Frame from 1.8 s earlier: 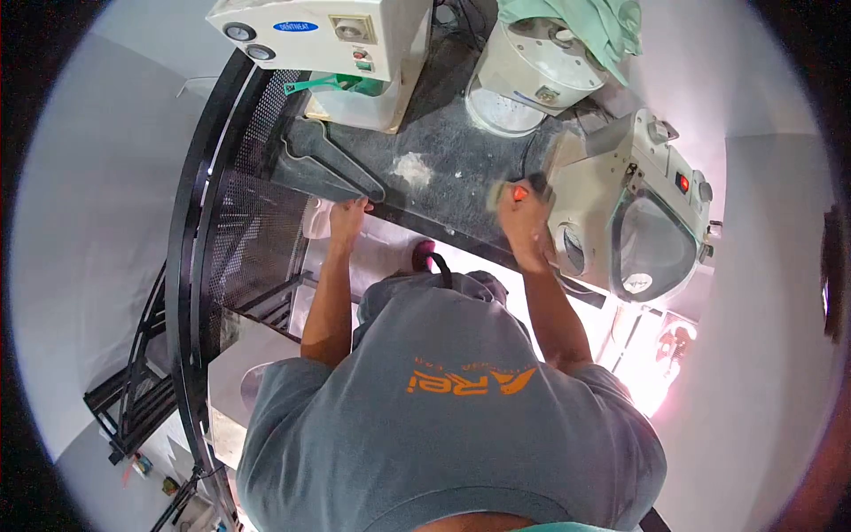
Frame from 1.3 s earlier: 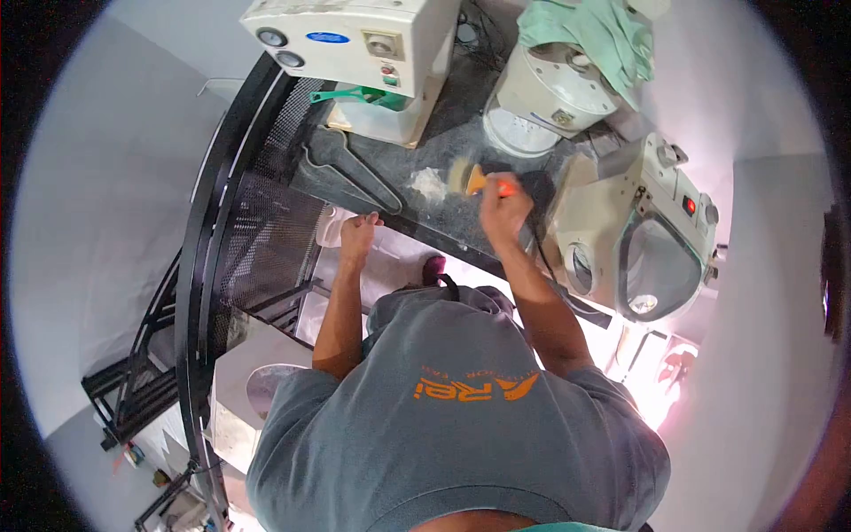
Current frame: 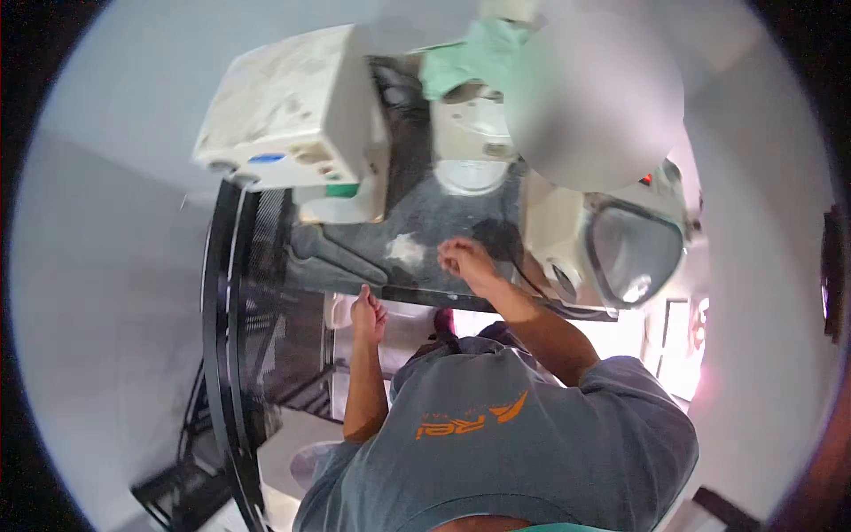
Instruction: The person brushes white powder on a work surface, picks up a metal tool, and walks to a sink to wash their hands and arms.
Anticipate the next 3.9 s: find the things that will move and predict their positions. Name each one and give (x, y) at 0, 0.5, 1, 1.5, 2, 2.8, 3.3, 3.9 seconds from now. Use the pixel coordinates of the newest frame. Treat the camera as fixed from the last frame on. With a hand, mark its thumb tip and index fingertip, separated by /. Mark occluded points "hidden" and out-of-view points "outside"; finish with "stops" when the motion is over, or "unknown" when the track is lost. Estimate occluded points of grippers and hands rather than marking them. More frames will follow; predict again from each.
left hand: (365, 285)/(369, 303) (454, 241)/(442, 262) (514, 269)/(505, 288) (597, 338)/(581, 348) (620, 395)/(613, 390) (596, 508)/(599, 499) outside outside
right hand: (445, 252)/(441, 251) (544, 321)/(537, 320) (599, 349)/(593, 348) (623, 406)/(619, 402) (574, 505)/(575, 501) outside outside outside

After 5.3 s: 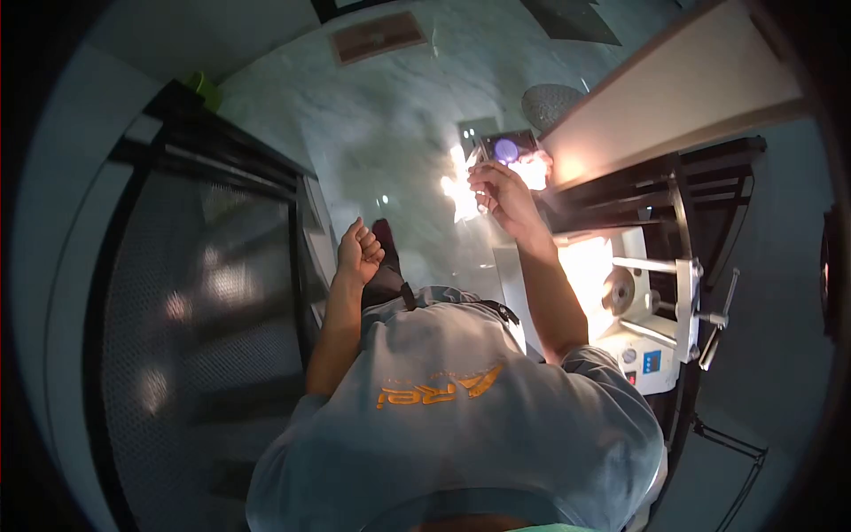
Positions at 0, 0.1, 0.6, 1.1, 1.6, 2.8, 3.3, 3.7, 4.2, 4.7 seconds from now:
left hand: (359, 217)/(355, 243) (352, 174)/(345, 198) (411, 17)/(397, 24) outside outside outside outside outside outside outside
right hand: (482, 177)/(475, 170) (466, 142)/(460, 136) (502, 30)/(498, 30) outside outside outside outside outside outside unknown

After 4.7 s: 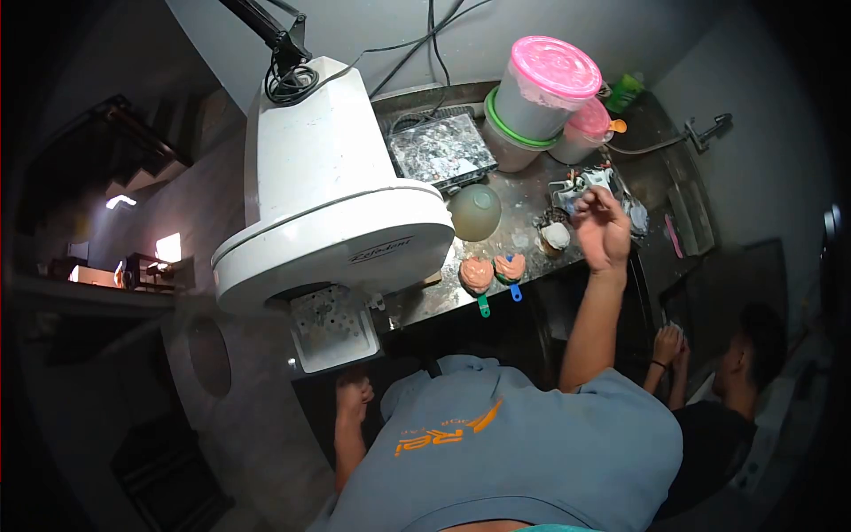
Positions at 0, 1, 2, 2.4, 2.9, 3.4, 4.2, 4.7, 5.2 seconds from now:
left hand: (359, 365)/(358, 380) (613, 178)/(613, 203) (654, 148)/(658, 147) (649, 147)/(652, 147) (645, 146)/(647, 148) (642, 141)/(643, 142) (662, 146)/(657, 143) (664, 157)/(659, 161) (683, 179)/(678, 176)
right hand: (604, 194)/(597, 189) (695, 147)/(693, 149) (664, 144)/(659, 142) (663, 151)/(661, 148) (645, 154)/(642, 150) (639, 156)/(635, 149) (643, 145)/(637, 144) (620, 154)/(621, 158) (615, 143)/(618, 145)

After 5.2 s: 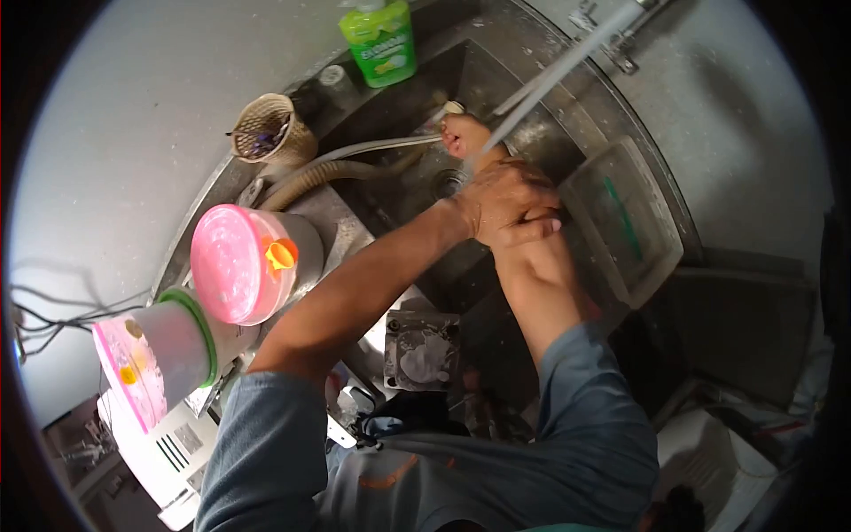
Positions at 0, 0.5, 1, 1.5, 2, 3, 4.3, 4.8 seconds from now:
left hand: (552, 228)/(543, 212) (434, 155)/(454, 151) (430, 158)/(448, 157) (486, 163)/(483, 167) (492, 147)/(484, 157) (423, 132)/(465, 147) (536, 239)/(540, 223) (561, 284)/(557, 268)
right hand: (440, 123)/(444, 126) (444, 158)/(451, 167) (466, 174)/(453, 167) (401, 245)/(381, 230) (444, 181)/(436, 165) (471, 154)/(451, 147) (450, 113)/(446, 121) (446, 145)/(456, 145)

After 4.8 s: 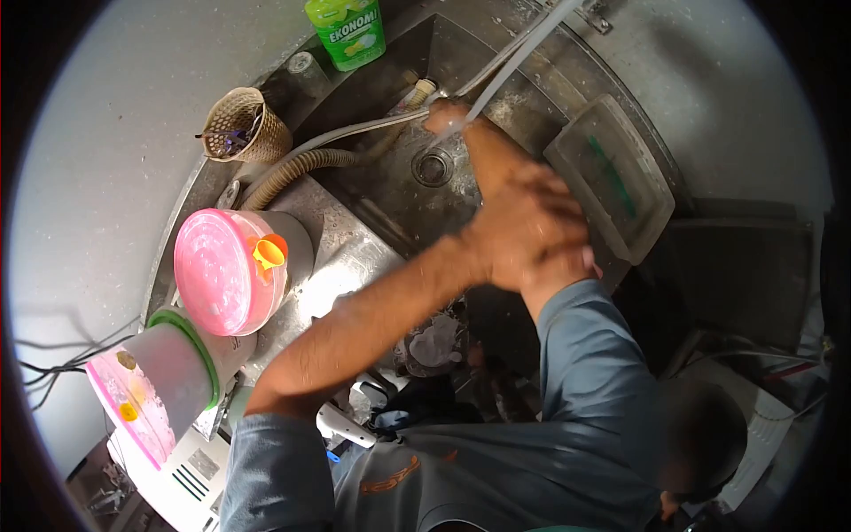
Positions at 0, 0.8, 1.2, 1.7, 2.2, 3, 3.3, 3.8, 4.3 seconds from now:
left hand: (571, 242)/(563, 228) (391, 141)/(421, 129) (385, 142)/(403, 139) (413, 157)/(395, 149) (437, 110)/(443, 117) (452, 114)/(459, 121) (430, 124)/(436, 137) (364, 129)/(421, 119) (455, 135)/(438, 119)
right hand: (424, 122)/(433, 121) (396, 138)/(410, 142) (429, 119)/(419, 133) (391, 200)/(358, 197) (438, 190)/(424, 170) (585, 45)/(595, 43) (603, 16)/(607, 21) (474, 88)/(467, 95) (439, 122)/(417, 119)

